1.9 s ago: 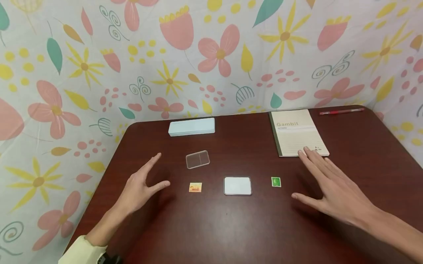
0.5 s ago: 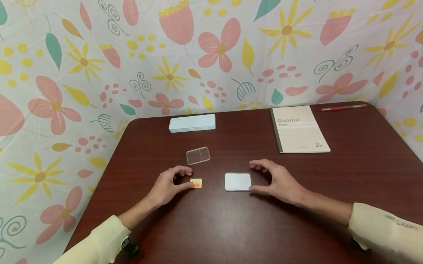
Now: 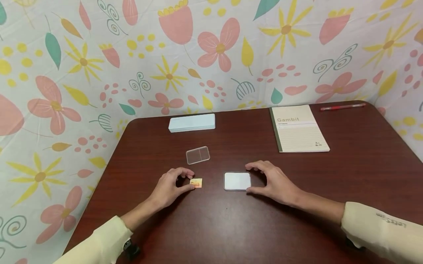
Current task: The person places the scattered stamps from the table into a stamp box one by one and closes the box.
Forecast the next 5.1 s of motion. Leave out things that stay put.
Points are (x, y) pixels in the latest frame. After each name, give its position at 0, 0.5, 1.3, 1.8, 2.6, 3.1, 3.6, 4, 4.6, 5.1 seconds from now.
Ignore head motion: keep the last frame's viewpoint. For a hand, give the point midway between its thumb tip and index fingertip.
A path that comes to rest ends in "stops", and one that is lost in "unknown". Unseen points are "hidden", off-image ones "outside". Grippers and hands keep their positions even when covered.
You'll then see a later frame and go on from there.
orange stamp: (196, 183) (196, 183) (195, 182) (193, 179) (196, 171) (213, 167) (230, 177) (235, 181) stops
left hand: (201, 181) (201, 182) (202, 183) (200, 181) (202, 170) (218, 167) (233, 176) (239, 180) stops

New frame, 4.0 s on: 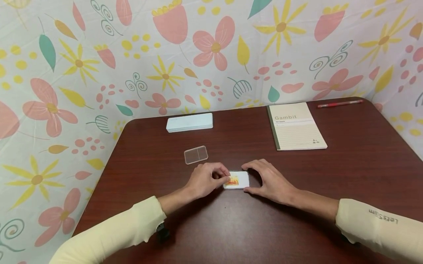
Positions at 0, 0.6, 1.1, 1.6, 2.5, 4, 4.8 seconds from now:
right hand: (250, 179) (250, 179) (250, 179) (250, 179) (250, 178) (282, 175) (281, 177)

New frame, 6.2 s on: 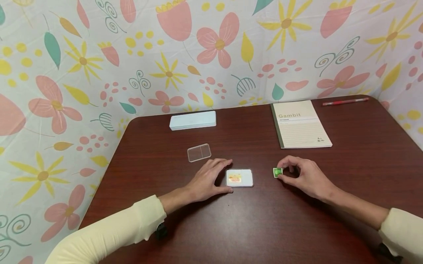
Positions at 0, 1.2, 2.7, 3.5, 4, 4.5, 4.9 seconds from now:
green stamp: (278, 172) (269, 167) (247, 178) stops
right hand: (285, 174) (278, 167) (254, 177) stops

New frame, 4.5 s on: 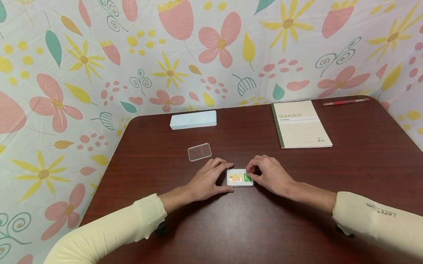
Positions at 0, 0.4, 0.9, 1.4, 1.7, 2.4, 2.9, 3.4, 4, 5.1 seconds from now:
right hand: (255, 175) (254, 174) (250, 163) (238, 154) (232, 150) (219, 141) (216, 144) (214, 147) (214, 148) (219, 146)

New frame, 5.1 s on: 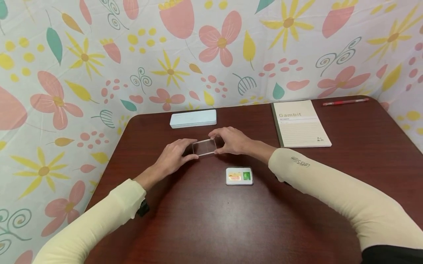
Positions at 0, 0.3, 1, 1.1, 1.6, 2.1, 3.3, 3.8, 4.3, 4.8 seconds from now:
clear plastic box lid: (204, 147) (214, 149) (235, 159) (236, 162) (240, 172) stops
left hand: (205, 149) (214, 150) (234, 160) (235, 163) (239, 173) (240, 177) stops
right hand: (219, 144) (229, 146) (250, 161) (251, 164) (255, 173) (254, 176) stops

